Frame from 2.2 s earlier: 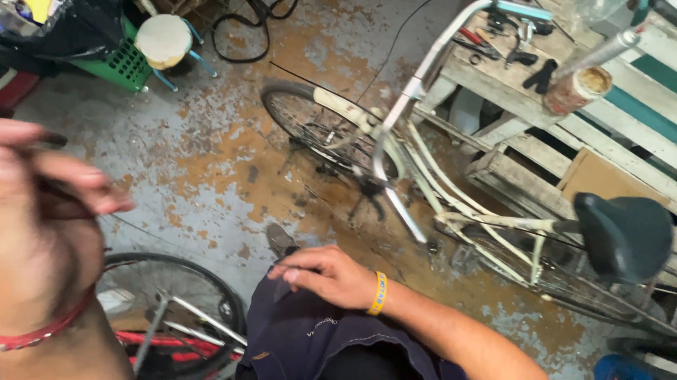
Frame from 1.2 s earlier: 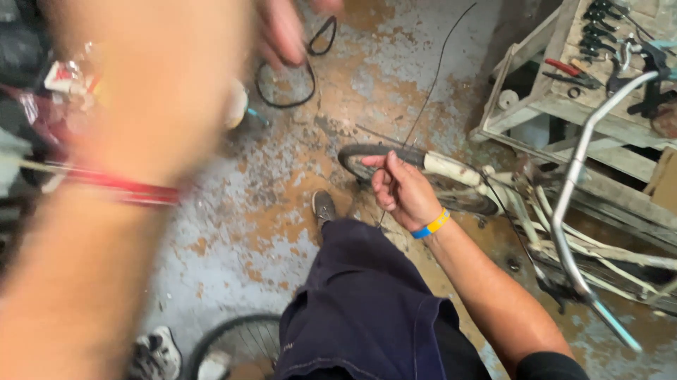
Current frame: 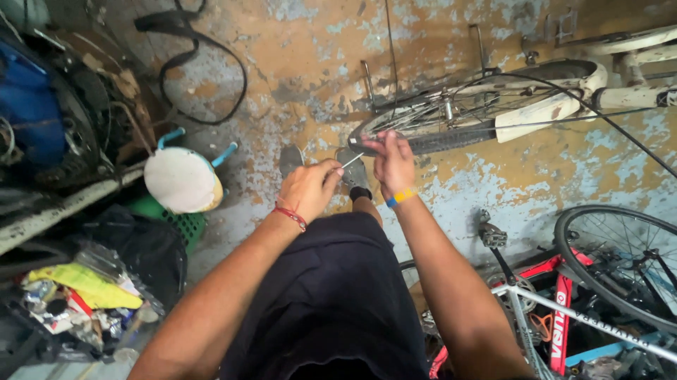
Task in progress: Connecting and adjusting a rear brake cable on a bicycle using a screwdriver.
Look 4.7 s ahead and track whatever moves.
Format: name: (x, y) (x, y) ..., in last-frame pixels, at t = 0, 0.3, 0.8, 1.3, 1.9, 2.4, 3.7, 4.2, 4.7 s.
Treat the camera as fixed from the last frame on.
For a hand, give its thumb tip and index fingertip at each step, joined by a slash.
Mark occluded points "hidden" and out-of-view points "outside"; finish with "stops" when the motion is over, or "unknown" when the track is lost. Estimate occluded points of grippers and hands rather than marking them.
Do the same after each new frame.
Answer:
silver inner brake cable: (352, 160) (345, 174) (356, 181) (357, 188) (358, 193) (357, 193) (360, 188) (377, 183) (377, 190)
black brake cable housing: (476, 130) (491, 136) (510, 148) (510, 152) (509, 158) (505, 157) (506, 157) (507, 161) (524, 166)
left hand: (337, 173)/(342, 169) (328, 186)/(337, 180) (335, 190)/(346, 185) (335, 195)/(346, 190) (339, 201)/(349, 196) (338, 200)/(349, 196) (340, 198)/(350, 194) (368, 191)/(375, 184) (369, 199)/(367, 194)
right hand: (392, 128)/(382, 133) (403, 145)/(394, 150) (420, 156)/(400, 163) (420, 158)/(401, 166) (421, 162)/(401, 169) (421, 161)/(402, 169) (420, 158)/(402, 166) (420, 163)/(400, 171) (420, 169)/(398, 177)

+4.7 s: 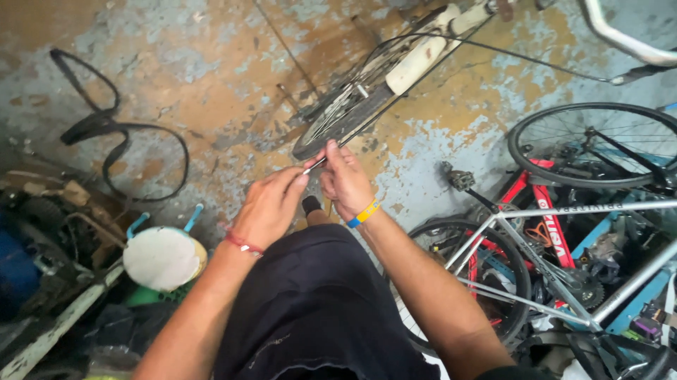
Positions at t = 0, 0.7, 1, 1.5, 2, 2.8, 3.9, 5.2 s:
silver inner brake cable: (306, 172) (306, 183) (294, 177) (282, 190) (293, 185) (302, 193) (288, 202) (285, 205)
black brake cable housing: (397, 99) (397, 109) (394, 112) (393, 111) (396, 104) (393, 116) (399, 107) (388, 117)
left hand: (301, 181)/(302, 180) (273, 203)/(276, 202) (283, 190)/(285, 189) (265, 210)/(263, 213) (277, 201)/(276, 208) (284, 211)/(286, 216) (267, 218)/(272, 220) (264, 227)/(265, 229)
right hand: (333, 141)/(320, 156) (336, 148)/(324, 163) (334, 146)/(322, 159) (332, 141)/(319, 154) (333, 144)/(319, 159) (331, 155)/(321, 173) stops

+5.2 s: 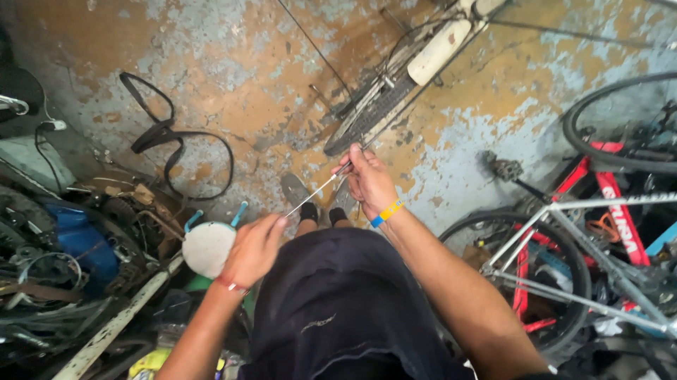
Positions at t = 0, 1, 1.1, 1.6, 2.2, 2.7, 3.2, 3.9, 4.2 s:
silver inner brake cable: (310, 196) (316, 185) (323, 178) hidden hidden hidden outside outside outside
black brake cable housing: (407, 104) (404, 105) (410, 100) (421, 99) (472, 31) (556, 86) (609, 29) (612, 22) (597, 37)
left hand: (291, 217)/(293, 219) (304, 205)/(308, 204) (312, 195)/(317, 191) (347, 184)/(344, 186) (471, 191)/(454, 185) (636, 53)/(642, 58) outside outside outside/(645, 3)
right hand: (355, 144)/(343, 161) (353, 140)/(340, 157) (352, 143)/(338, 159) (574, 105)/(552, 113) outside outside outside outside outside

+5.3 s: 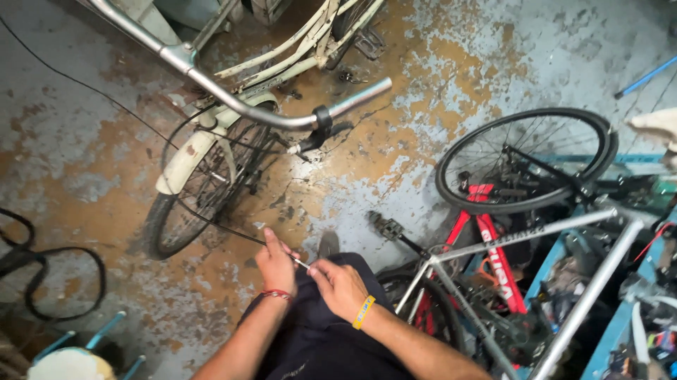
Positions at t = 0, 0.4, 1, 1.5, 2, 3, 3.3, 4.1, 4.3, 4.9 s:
silver inner brake cable: (303, 264) (300, 297) (286, 318) (241, 340) (234, 347) (229, 332) (229, 330) (224, 332) (220, 341) (222, 332)
black brake cable housing: (201, 218) (189, 226) (209, 225) (175, 209) (157, 213) (168, 211) (165, 212) (157, 213) (162, 206) (150, 210)
left hand: (266, 230)/(292, 252) (254, 247)/(277, 271) (253, 268)/(276, 293) (220, 270)/(239, 301) (208, 269)/(228, 298) (206, 273)/(228, 301) (206, 275)/(228, 305) (199, 273)/(222, 302) (202, 276)/(226, 302) (192, 271)/(219, 297)
right hand: (311, 268)/(313, 273) (315, 305)/(318, 318) (289, 329)/(292, 339) (246, 360)/(247, 371) (247, 372)/outside (237, 350)/(238, 353) (236, 343)/(234, 348) (234, 348)/(226, 354) (226, 351)/(222, 356) (232, 347)/(228, 352)

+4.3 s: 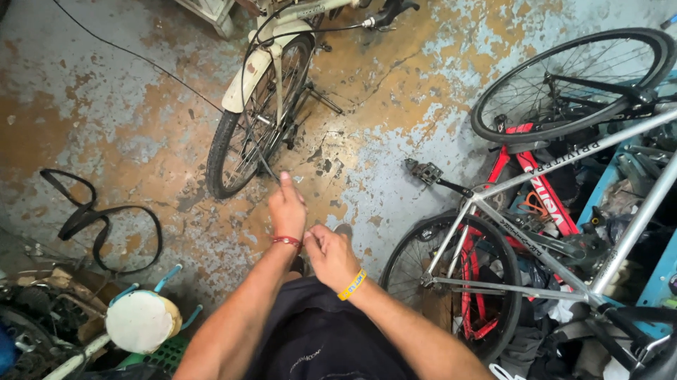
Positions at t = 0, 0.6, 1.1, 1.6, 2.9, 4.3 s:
silver inner brake cable: (306, 229) (308, 218) (307, 217) (308, 219) hidden (435, 19)
black brake cable housing: (243, 106) (234, 107) (235, 105) (244, 107) (237, 106) (350, 41)
left hand: (281, 175)/(303, 202) (273, 169)/(297, 196) (277, 171)/(299, 199) (282, 174)/(303, 201) (312, 187)/(310, 204) (410, 13)/(423, 22)
right hand: (312, 236)/(309, 243) (319, 231)/(315, 237) (314, 227)/(313, 234) (316, 227)/(312, 234) outside outside

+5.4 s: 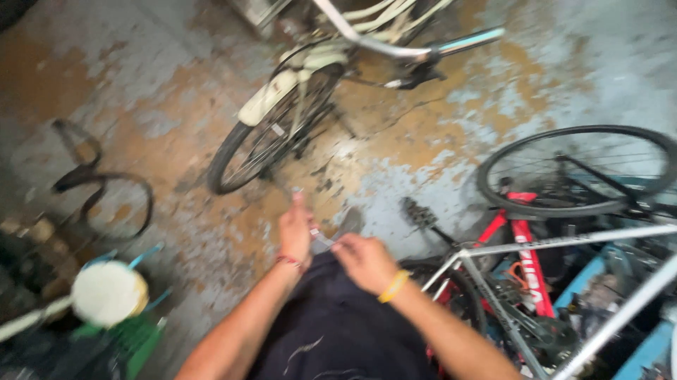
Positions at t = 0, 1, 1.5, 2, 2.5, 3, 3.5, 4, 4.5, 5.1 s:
silver inner brake cable: (326, 241) (317, 279) (268, 265) (160, 258) (102, 209) (29, 147) outside outside outside outside
black brake cable housing: (267, 132) (257, 128) (267, 116) (199, 103) (176, 78) (175, 53) (140, 26) outside outside outside
left hand: (298, 195)/(312, 218) (271, 195)/(286, 218) (253, 178)/(264, 206) (198, 154)/(202, 183) (143, 112)/(145, 147) (128, 90)/(118, 120) (52, 36)/(79, 41) outside outside outside
right hand: (337, 249)/(336, 250) (309, 273)/(307, 288) (266, 263)/(260, 279) (158, 262)/(153, 273) (101, 198)/(91, 210) (48, 118)/(35, 125) outside outside outside outside

